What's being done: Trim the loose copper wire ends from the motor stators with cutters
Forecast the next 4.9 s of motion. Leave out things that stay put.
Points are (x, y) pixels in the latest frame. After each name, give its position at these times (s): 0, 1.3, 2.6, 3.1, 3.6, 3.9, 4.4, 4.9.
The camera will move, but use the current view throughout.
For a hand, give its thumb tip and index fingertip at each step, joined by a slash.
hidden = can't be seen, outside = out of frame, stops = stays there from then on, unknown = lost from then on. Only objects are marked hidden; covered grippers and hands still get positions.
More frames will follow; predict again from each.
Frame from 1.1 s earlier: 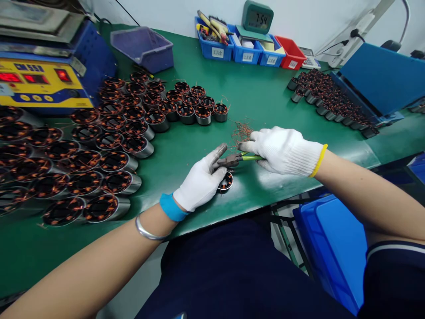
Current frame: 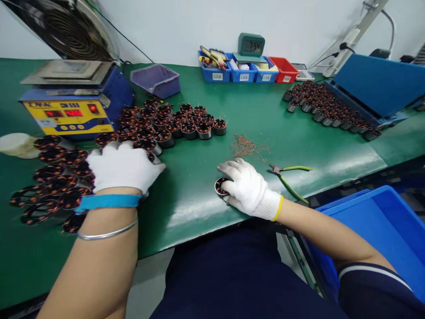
copper-wound motor stator: (222, 188) (334, 140) stops
copper-wound motor stator: (152, 159) (220, 184) (221, 186) (220, 184) (219, 183) (222, 185) stops
left hand: (170, 162)/(155, 158) (226, 194)/(212, 155) (226, 188)/(223, 157) unknown
right hand: (226, 196)/(224, 188) (244, 144)/(252, 124) (237, 176)/(239, 178) unknown

